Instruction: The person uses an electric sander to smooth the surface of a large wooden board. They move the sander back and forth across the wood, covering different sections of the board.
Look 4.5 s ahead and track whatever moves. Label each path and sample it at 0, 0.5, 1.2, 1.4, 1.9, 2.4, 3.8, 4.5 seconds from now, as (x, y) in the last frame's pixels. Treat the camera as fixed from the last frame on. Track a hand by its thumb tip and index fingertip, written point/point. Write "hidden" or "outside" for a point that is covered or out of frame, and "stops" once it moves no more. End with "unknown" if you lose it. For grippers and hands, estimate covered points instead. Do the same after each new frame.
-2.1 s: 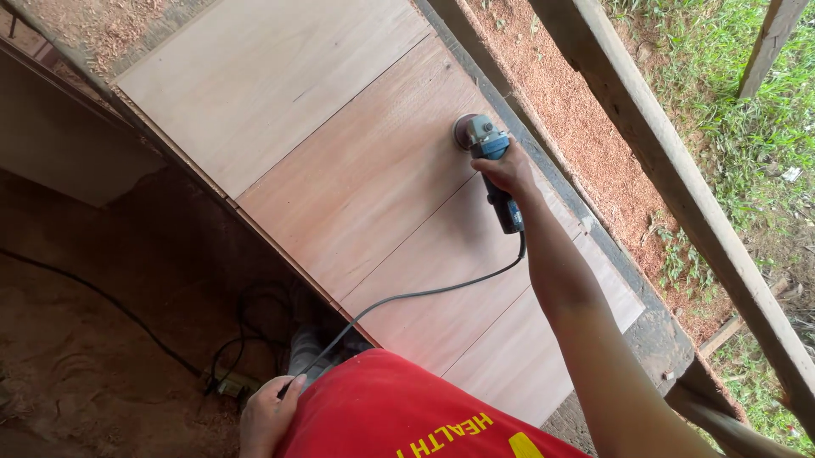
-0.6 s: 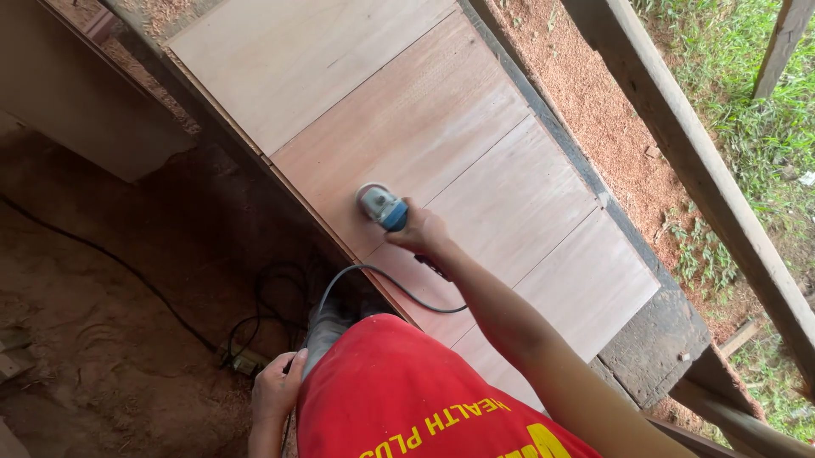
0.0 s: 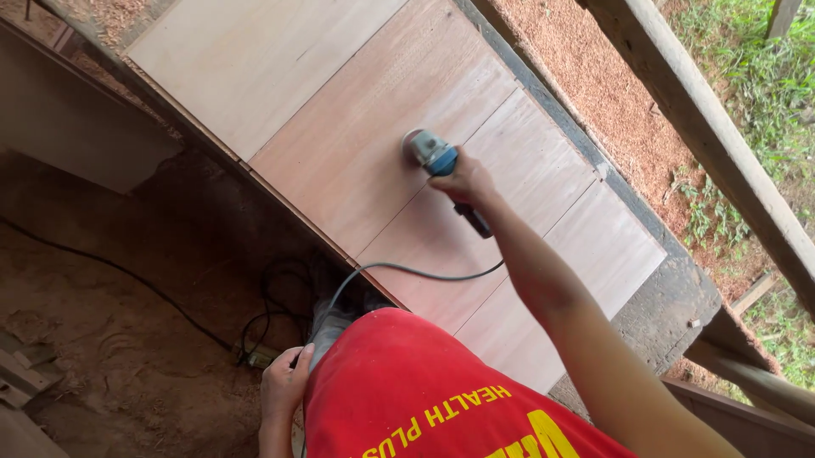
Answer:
blue corded electric sander: (439, 159) (499, 121) (555, 133) (537, 167) (492, 141) (558, 118) (541, 94) (463, 145)
left hand: (309, 345)/(305, 349) (314, 344)/(308, 349) (319, 330)/(314, 335) (318, 326)/(312, 329) (296, 321)/(289, 323) (302, 313)/(296, 315) (320, 310)/(314, 314) (325, 304)/(321, 308)
right hand: (431, 182)/(450, 158) (484, 142)/(507, 125) (536, 143)/(564, 130) (519, 179)/(543, 167) (477, 159)/(500, 145) (538, 124)/(563, 122) (523, 108)/(549, 95) (454, 165)/(469, 134)

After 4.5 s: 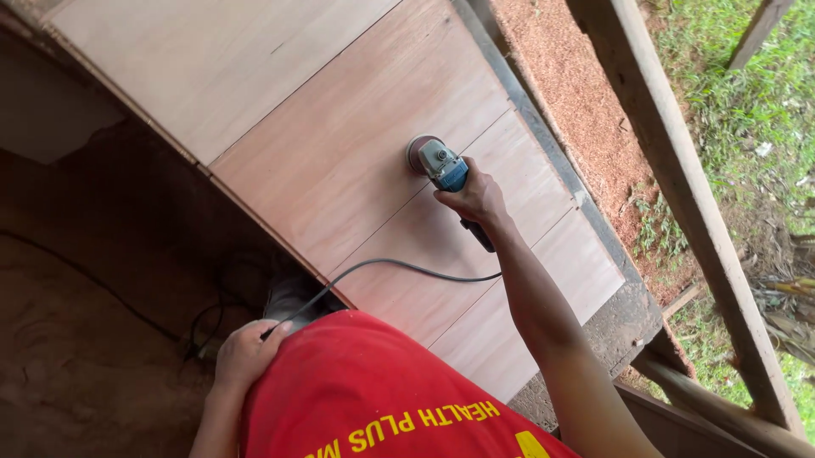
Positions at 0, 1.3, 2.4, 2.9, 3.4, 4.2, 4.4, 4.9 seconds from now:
blue corded electric sander: (448, 173) (346, 245) (326, 261) (307, 218) (386, 170) (496, 124) (527, 104) (516, 112)
left hand: (283, 322)/(278, 324) (252, 344)/(251, 350) (255, 341)/(255, 346) (252, 342)/(253, 349) (260, 338)/(259, 344) (283, 335)/(276, 343) (282, 333)/(275, 339) (275, 328)/(268, 340)
right hand: (437, 194)/(456, 162) (345, 267)/(350, 227) (326, 286)/(330, 243) (308, 241)/(313, 202) (377, 194)/(394, 156) (478, 144)/(507, 120) (508, 117)/(538, 94) (496, 124)/(523, 105)

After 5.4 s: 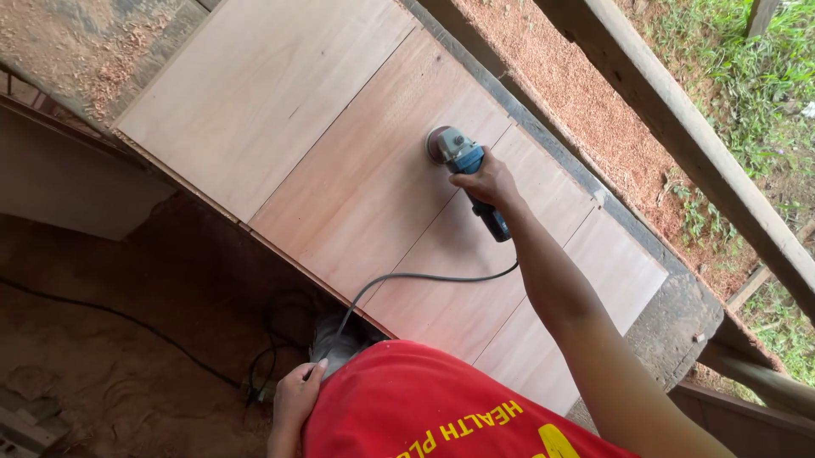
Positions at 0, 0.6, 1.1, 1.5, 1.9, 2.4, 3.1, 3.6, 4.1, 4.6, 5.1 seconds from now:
blue corded electric sander: (465, 158) (416, 199) (367, 237) (333, 265) (392, 219) (446, 173) (523, 108) (497, 109) (428, 159) (369, 207) (333, 235)
left hand: (323, 361)/(319, 370) (318, 364)/(317, 371) (309, 372)/(309, 379) (304, 371)/(306, 379) (310, 372)/(311, 378) (317, 375)/(314, 379) (333, 367)/(329, 372) (328, 361)/(325, 369) (326, 359)/(323, 362) (312, 368)/(312, 371) (307, 374)/(309, 378)
right hand: (453, 180)/(472, 159) (408, 222)/(425, 188) (365, 261)/(373, 222) (340, 288)/(340, 248) (388, 242)/(397, 204) (438, 195)/(456, 162) (507, 124)/(529, 105) (481, 128)/(503, 106) (420, 183)/(435, 152) (367, 232)/(375, 193) (336, 261)/(336, 219)

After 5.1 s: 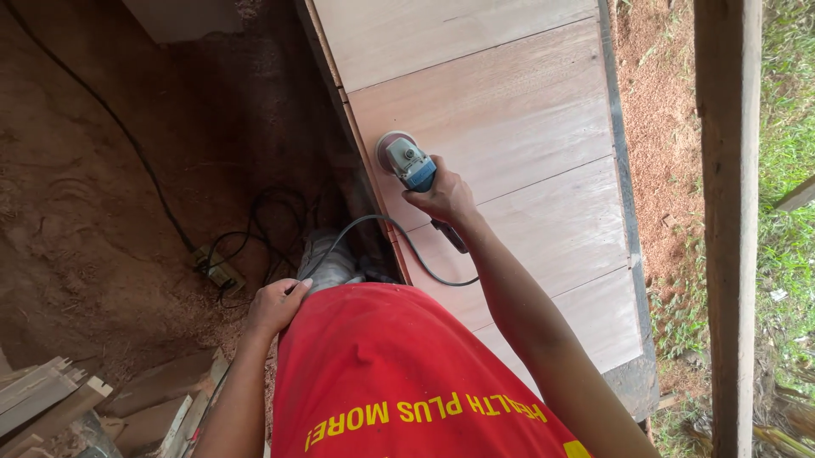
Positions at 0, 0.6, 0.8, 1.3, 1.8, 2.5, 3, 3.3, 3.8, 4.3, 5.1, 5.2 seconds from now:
blue corded electric sander: (418, 172) (413, 181) (424, 177) (477, 159) (537, 149) (621, 142) (620, 111) (606, 106) (555, 116) (487, 126) (416, 136) (406, 140)
left hand: (308, 281)/(301, 287) (305, 279)/(299, 285) (308, 279)/(300, 286) (315, 278)/(306, 284) (333, 276)/(322, 279) (339, 277)/(327, 281) (305, 264)/(294, 267) (308, 265)/(297, 274) (321, 267)/(310, 278) (314, 268)/(305, 274) (290, 270)/(283, 278) (289, 266)/(284, 274)
right hand: (407, 196)/(427, 159) (400, 203)/(421, 166) (410, 198)/(432, 166) (463, 181)/(487, 152) (520, 168)/(544, 147) (599, 152)/(627, 134) (599, 114)/(621, 115) (583, 114)/(602, 106) (535, 128)/(560, 119) (467, 142)/(492, 127) (403, 158)/(425, 131) (395, 162)/(416, 131)

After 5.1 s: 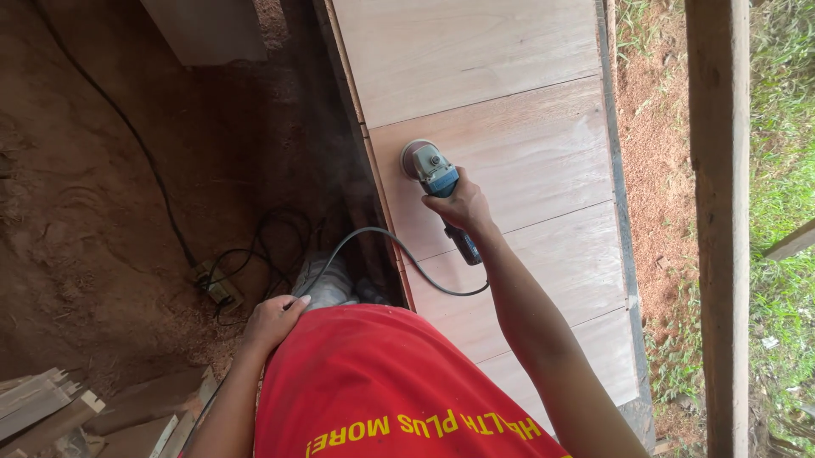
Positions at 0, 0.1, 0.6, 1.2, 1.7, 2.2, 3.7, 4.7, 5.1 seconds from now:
blue corded electric sander: (439, 179) (430, 183) (400, 178) (469, 164) (533, 172) (584, 159) (577, 167) (435, 179) (511, 180)
left hand: (307, 298)/(298, 305) (307, 294)/(300, 301) (299, 289)/(293, 298) (306, 287)/(298, 294) (315, 286)/(305, 288) (302, 293)/(294, 295) (308, 292)/(298, 296) (309, 288)/(299, 290) (319, 287)/(308, 291)
right hand: (426, 200)/(447, 174) (419, 203)/(439, 175) (387, 198)/(411, 166) (455, 181)/(480, 157) (516, 189)/(543, 170) (563, 175)/(592, 161) (558, 178)/(578, 170) (426, 199)/(446, 170) (494, 195)/(520, 175)

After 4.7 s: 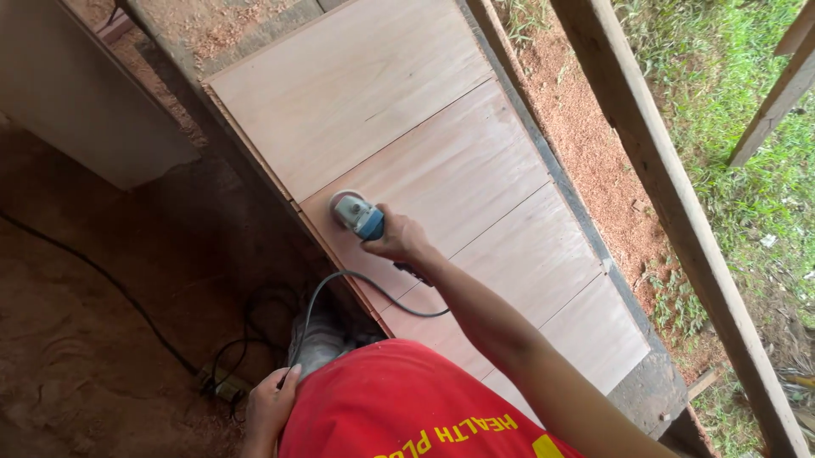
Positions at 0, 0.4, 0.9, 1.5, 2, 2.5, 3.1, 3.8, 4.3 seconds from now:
blue corded electric sander: (368, 223) (436, 195) (498, 151) (550, 132) (506, 169) (457, 196) (401, 229) (379, 239) (463, 185)
left hand: (296, 366)/(291, 370) (303, 362)/(297, 369) (321, 357)/(316, 362) (319, 357)/(313, 363) (324, 363)/(320, 367) (316, 377)/(314, 380) (312, 378)/(310, 380) (308, 371)/(304, 377) (324, 362)/(321, 368)
right hand: (366, 245)/(376, 210) (425, 216)/(445, 186) (483, 171)/(504, 152) (533, 140)/(543, 135) (491, 180)/(508, 166) (445, 214)/(461, 190) (394, 250)/(405, 216) (373, 262)/(387, 222) (453, 205)/(470, 181)

